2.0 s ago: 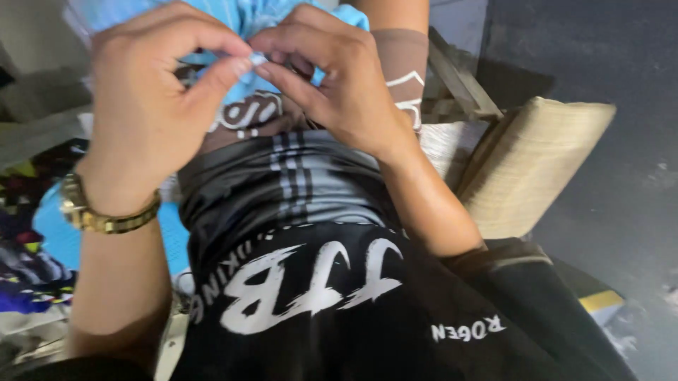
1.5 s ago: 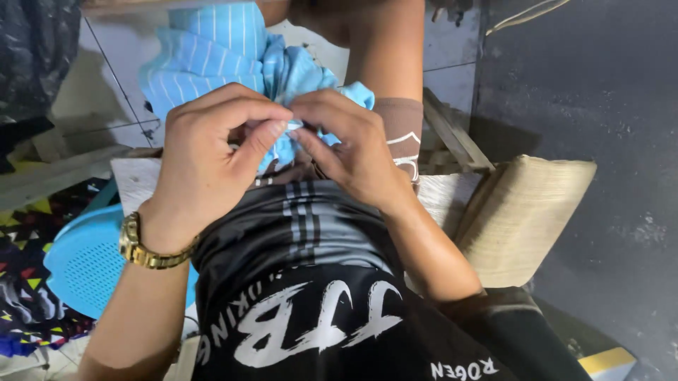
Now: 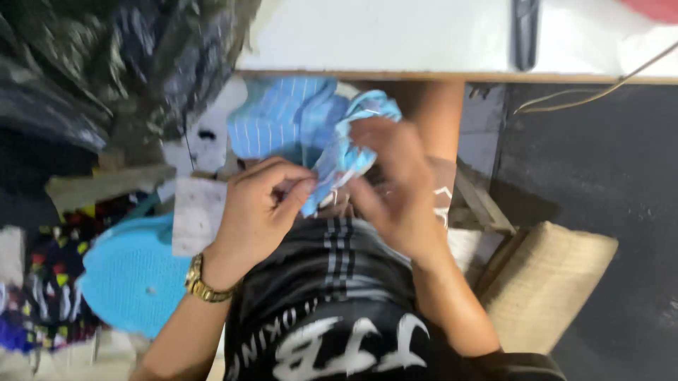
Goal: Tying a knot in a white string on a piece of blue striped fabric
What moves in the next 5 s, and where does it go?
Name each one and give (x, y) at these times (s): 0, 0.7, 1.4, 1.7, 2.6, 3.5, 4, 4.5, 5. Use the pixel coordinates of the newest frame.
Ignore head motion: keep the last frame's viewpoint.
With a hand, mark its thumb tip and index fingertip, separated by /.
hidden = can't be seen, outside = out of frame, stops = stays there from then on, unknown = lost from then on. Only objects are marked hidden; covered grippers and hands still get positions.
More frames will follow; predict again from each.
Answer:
blue striped fabric with white string: (307, 127) (315, 135) (281, 139) (295, 131) (291, 132) (294, 131) (307, 141) (309, 133) (311, 132)
left hand: (310, 182)/(313, 182) (317, 185)/(317, 185) (268, 231)/(272, 217) (295, 184)/(295, 186) (310, 203)/(306, 173) (270, 169)/(281, 169) (304, 207)/(306, 169) (293, 171)/(310, 162) (312, 179)/(323, 172)
right hand: (344, 175)/(355, 139) (312, 200)/(314, 212) (278, 242)/(271, 236) (303, 181)/(316, 209) (309, 205)/(305, 201) (330, 187)/(322, 192) (335, 136)/(334, 134) (299, 187)/(300, 177) (315, 197)/(323, 202)

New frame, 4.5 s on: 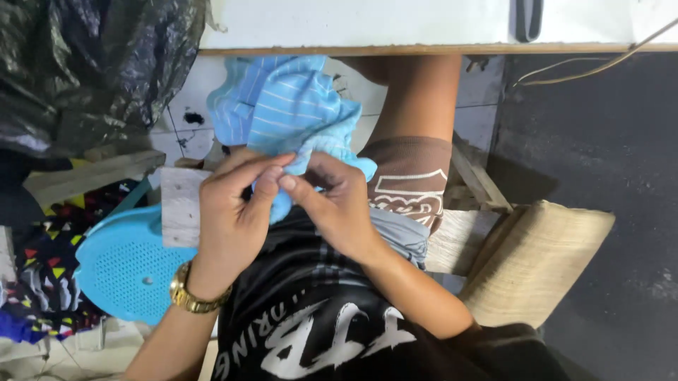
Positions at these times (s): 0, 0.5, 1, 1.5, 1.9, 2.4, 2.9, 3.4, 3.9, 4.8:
blue striped fabric with white string: (290, 119) (293, 117) (292, 91) (300, 102) (298, 97) (305, 102) (305, 103) (303, 105) (297, 106) (303, 109)
left hand: (274, 161)/(292, 151) (296, 170)/(307, 161) (325, 120)/(326, 130) (344, 157)/(365, 142) (336, 136)/(338, 136) (349, 177)/(353, 149) (336, 134)/(343, 144) (351, 154)/(365, 155) (340, 145)/(343, 151) (334, 150)/(342, 155)
right hand: (283, 177)/(284, 166) (301, 187)/(310, 192) (324, 176)/(329, 197) (350, 150)/(341, 165) (332, 169)/(346, 190) (345, 159)/(347, 188) (335, 168)/(340, 198) (351, 160)/(352, 199) (335, 168)/(341, 196) (336, 161)/(347, 203)

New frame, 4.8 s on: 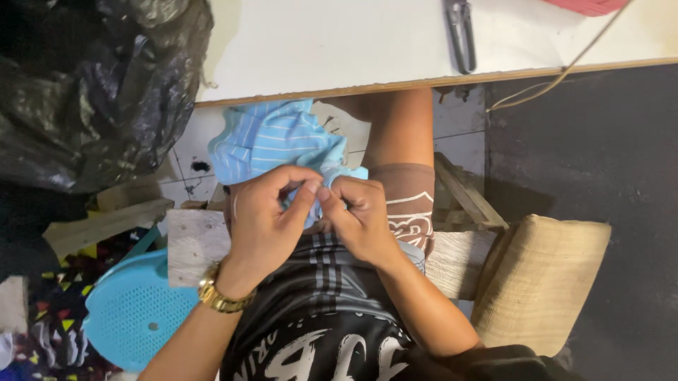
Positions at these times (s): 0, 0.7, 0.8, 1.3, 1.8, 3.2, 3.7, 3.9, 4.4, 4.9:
left hand: (312, 179)/(319, 183) (311, 201)/(320, 188) (306, 193)/(316, 183) (303, 167)/(301, 194) (324, 233)/(328, 223) (313, 200)/(320, 197) (274, 161)/(281, 155) (262, 156)/(271, 155) (307, 205)/(304, 181) (298, 183)/(300, 183)
right hand: (314, 188)/(328, 226) (326, 198)/(323, 225) (330, 196)/(323, 225) (317, 229)/(310, 239) (317, 240)/(333, 251) (325, 194)/(324, 214) (293, 221)/(295, 232) (294, 227)/(293, 235) (305, 204)/(307, 205) (312, 190)/(314, 212)

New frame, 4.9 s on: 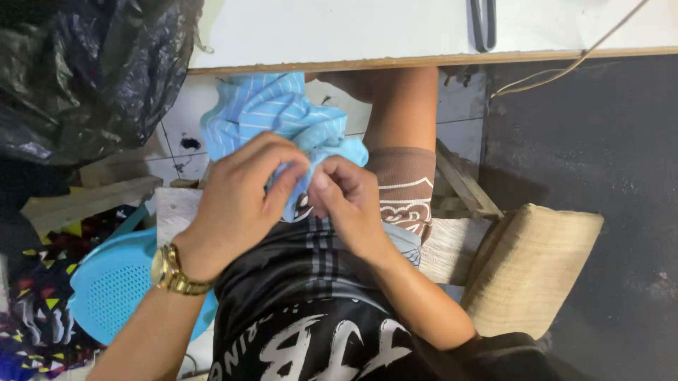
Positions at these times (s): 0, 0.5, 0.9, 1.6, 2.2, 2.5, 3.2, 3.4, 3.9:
blue striped fabric with white string: (284, 123) (286, 127) (286, 123) (284, 127) (283, 126) (277, 127) (278, 117) (293, 115) (300, 119)
left hand: (302, 166)/(303, 165) (300, 176)/(306, 174) (280, 145)/(292, 149) (307, 181)/(314, 179) (297, 168)/(300, 167) (305, 188)/(301, 161) (336, 158)/(337, 154) (335, 175)/(326, 131) (288, 111)/(299, 118)
right hand: (316, 173)/(316, 196) (304, 185)/(312, 206) (296, 188)/(317, 220) (316, 185)/(328, 217) (330, 178)/(317, 214) (299, 185)/(305, 201) (356, 147)/(328, 196) (335, 153)/(333, 193) (315, 167)/(313, 221)

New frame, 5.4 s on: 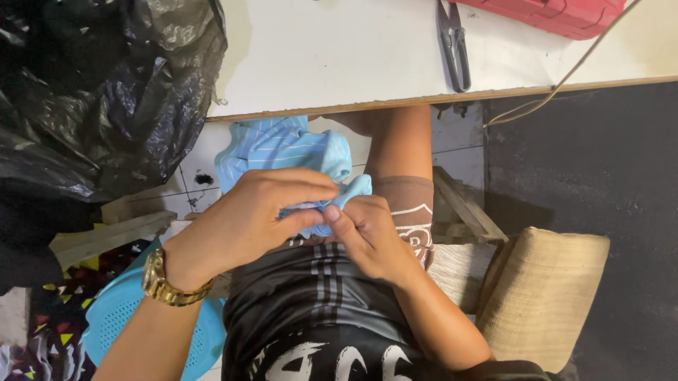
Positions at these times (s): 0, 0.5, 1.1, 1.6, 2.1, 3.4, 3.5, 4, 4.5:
left hand: (326, 219)/(338, 199) (319, 177)/(322, 180) (318, 203)/(330, 191) (323, 189)/(328, 185) (309, 175)/(315, 177) (312, 178)/(321, 180) (313, 169)/(322, 170) (320, 185)/(337, 184) (322, 167)/(324, 166)
right hand: (330, 212)/(336, 241) (309, 212)/(334, 249) (331, 195)/(341, 219) (333, 188)/(348, 214) (329, 188)/(329, 233) (319, 181)/(325, 219) (317, 171)/(328, 207) (343, 169)/(343, 204) (317, 193)/(329, 228)

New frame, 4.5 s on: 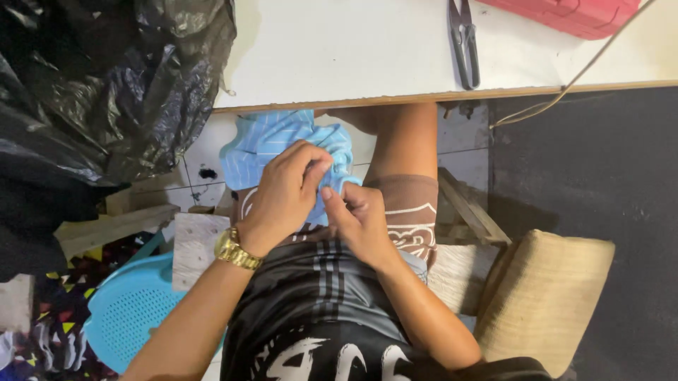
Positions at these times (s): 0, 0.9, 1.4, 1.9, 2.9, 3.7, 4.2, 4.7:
blue striped fabric with white string: (288, 143) (289, 150) (298, 153) (297, 148) (304, 169) (295, 155) (310, 164) (299, 159)
left hand: (327, 163)/(330, 162) (302, 174)/(309, 177) (315, 211)/(307, 184) (292, 172)/(302, 175) (286, 132)/(293, 141) (335, 215)/(336, 186) (302, 163)/(307, 169) (323, 198)/(332, 198)
right hand: (322, 188)/(332, 224) (307, 207)/(330, 239) (323, 183)/(312, 194) (308, 189)/(319, 211) (277, 239)/(298, 261) (339, 204)/(337, 220) (317, 226)/(330, 253) (333, 216)/(338, 237)

